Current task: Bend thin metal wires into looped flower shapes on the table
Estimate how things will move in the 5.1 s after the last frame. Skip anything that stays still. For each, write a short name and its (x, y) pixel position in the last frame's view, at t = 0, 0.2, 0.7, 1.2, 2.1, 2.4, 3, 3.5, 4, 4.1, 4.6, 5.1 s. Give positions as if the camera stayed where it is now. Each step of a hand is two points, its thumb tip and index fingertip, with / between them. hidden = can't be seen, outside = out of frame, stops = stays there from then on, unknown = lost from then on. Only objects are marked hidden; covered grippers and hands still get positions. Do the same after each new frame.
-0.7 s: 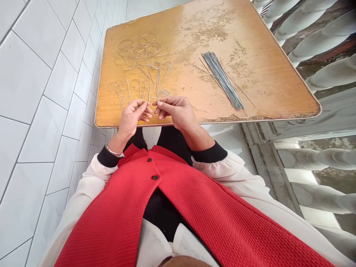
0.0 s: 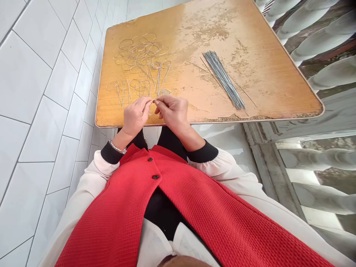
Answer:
thin metal wire: (153, 101) (151, 97) (149, 101) (150, 105) (151, 105) (153, 106) (151, 107) (151, 108) (151, 108) (151, 107) (151, 109) (155, 108)
left hand: (150, 102)/(153, 104) (145, 97)/(148, 99) (139, 90)/(144, 93) (145, 98)/(147, 102) (147, 98)/(148, 103) (146, 94)/(146, 103) (145, 96)/(143, 107) (143, 96)/(143, 107) (143, 99)/(143, 108) (142, 98)/(143, 107) (141, 97)/(144, 110) (141, 100)/(146, 105)
right hand: (151, 99)/(153, 107) (155, 96)/(153, 104) (152, 105)/(153, 107) (150, 109)/(151, 105) (153, 103)/(154, 106) (152, 102)/(156, 108) (150, 106)/(157, 113) (150, 107)/(157, 115) (152, 106)/(155, 112) (153, 105)/(154, 110) (148, 109)/(152, 110) (151, 107)/(152, 103)

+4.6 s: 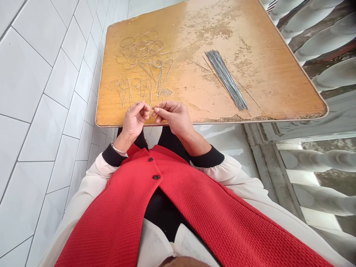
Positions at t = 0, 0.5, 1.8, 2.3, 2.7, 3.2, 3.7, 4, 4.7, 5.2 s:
thin metal wire: (152, 109) (156, 108) (155, 108) (155, 107) (156, 107) (160, 113) (159, 109) stops
left hand: (143, 96)/(145, 110) (142, 99)/(147, 105) (146, 100)/(149, 104) (145, 104)/(149, 104) (149, 104)/(149, 102) (150, 110)/(149, 105) (153, 107)/(149, 109) (156, 110)/(152, 110) (153, 109)/(149, 108) (154, 112)/(150, 99)
right hand: (150, 109)/(154, 110) (153, 106)/(154, 103) (151, 107)/(157, 113) (154, 106)/(152, 106) (155, 104)/(155, 107) (155, 106)/(155, 110) (155, 106)/(153, 104) stops

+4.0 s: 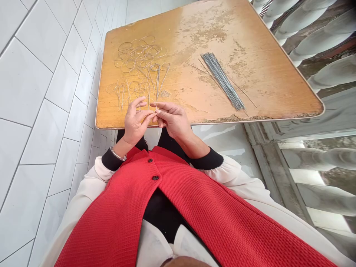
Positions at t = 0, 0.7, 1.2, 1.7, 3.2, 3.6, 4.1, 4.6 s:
thin metal wire: (156, 111) (153, 110) (156, 111) (149, 109) stops
left hand: (154, 112)/(151, 112) (152, 111)/(148, 110) (152, 114)/(148, 101) (141, 102)/(143, 105) stops

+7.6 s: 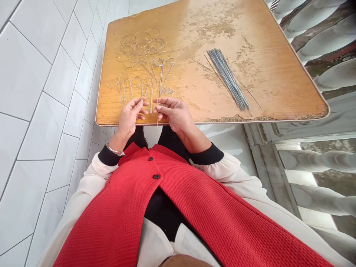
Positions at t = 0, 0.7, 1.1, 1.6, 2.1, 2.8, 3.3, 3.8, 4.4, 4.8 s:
thin metal wire: (156, 108) (161, 84) (159, 79) (161, 73) stops
thin metal wire: hidden hidden hidden hidden hidden hidden (238, 85) (200, 108) (167, 106) (159, 89)
left hand: (144, 99)/(146, 100) (137, 97)/(137, 93) (137, 99)/(137, 93) (140, 102)/(142, 98) (148, 109)/(150, 107) (148, 110)/(151, 109) (147, 110)/(150, 110) (146, 96)/(148, 86) (141, 92)/(138, 99) (147, 91)/(146, 95)
right hand: (151, 107)/(153, 103) (160, 84)/(161, 79) (155, 89)/(157, 81) (172, 89)/(168, 84) (202, 90)/(197, 88) (231, 82)/(230, 84) (239, 79)/(236, 80) (190, 96)/(193, 97) (161, 104)/(166, 107) (165, 87)/(165, 97)

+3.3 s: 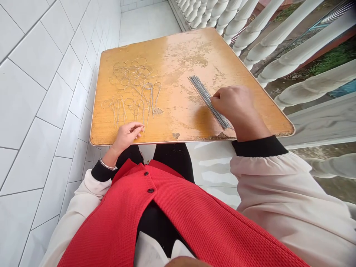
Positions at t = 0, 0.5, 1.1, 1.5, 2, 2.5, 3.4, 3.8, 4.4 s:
thin metal wire: (218, 106) (189, 128) (159, 126) (150, 111) (150, 110) (150, 113) (150, 125) (149, 121) (152, 127)
left hand: (141, 128)/(144, 128) (138, 116)/(140, 107) (134, 113)/(132, 118) (139, 113)/(139, 116) (143, 109)/(143, 114) (143, 113)/(144, 114) (143, 115)/(143, 118) (141, 116)/(141, 119) (145, 121)/(146, 123)
right hand: (218, 101)/(216, 102) (179, 117)/(182, 118) (153, 124)/(158, 127) (156, 110)/(156, 118) (157, 105)/(156, 113) (153, 110)/(155, 115) (148, 118)/(149, 121) (150, 116)/(152, 120) (152, 113)/(153, 117)

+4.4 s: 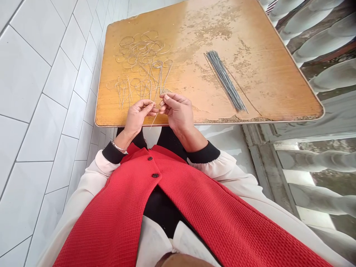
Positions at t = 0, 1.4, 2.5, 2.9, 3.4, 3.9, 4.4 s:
left hand: (151, 103)/(152, 104) (153, 107)/(151, 108) (154, 107)/(148, 111) (153, 109)/(151, 101) (142, 91)/(148, 95) (143, 97)/(151, 99) (143, 99)/(151, 98)
right hand: (159, 93)/(160, 98) (155, 108)/(154, 109) (154, 106)/(154, 108) (155, 107)/(156, 106) (155, 109)/(155, 109) (153, 111)/(154, 107) (155, 108)/(156, 111)

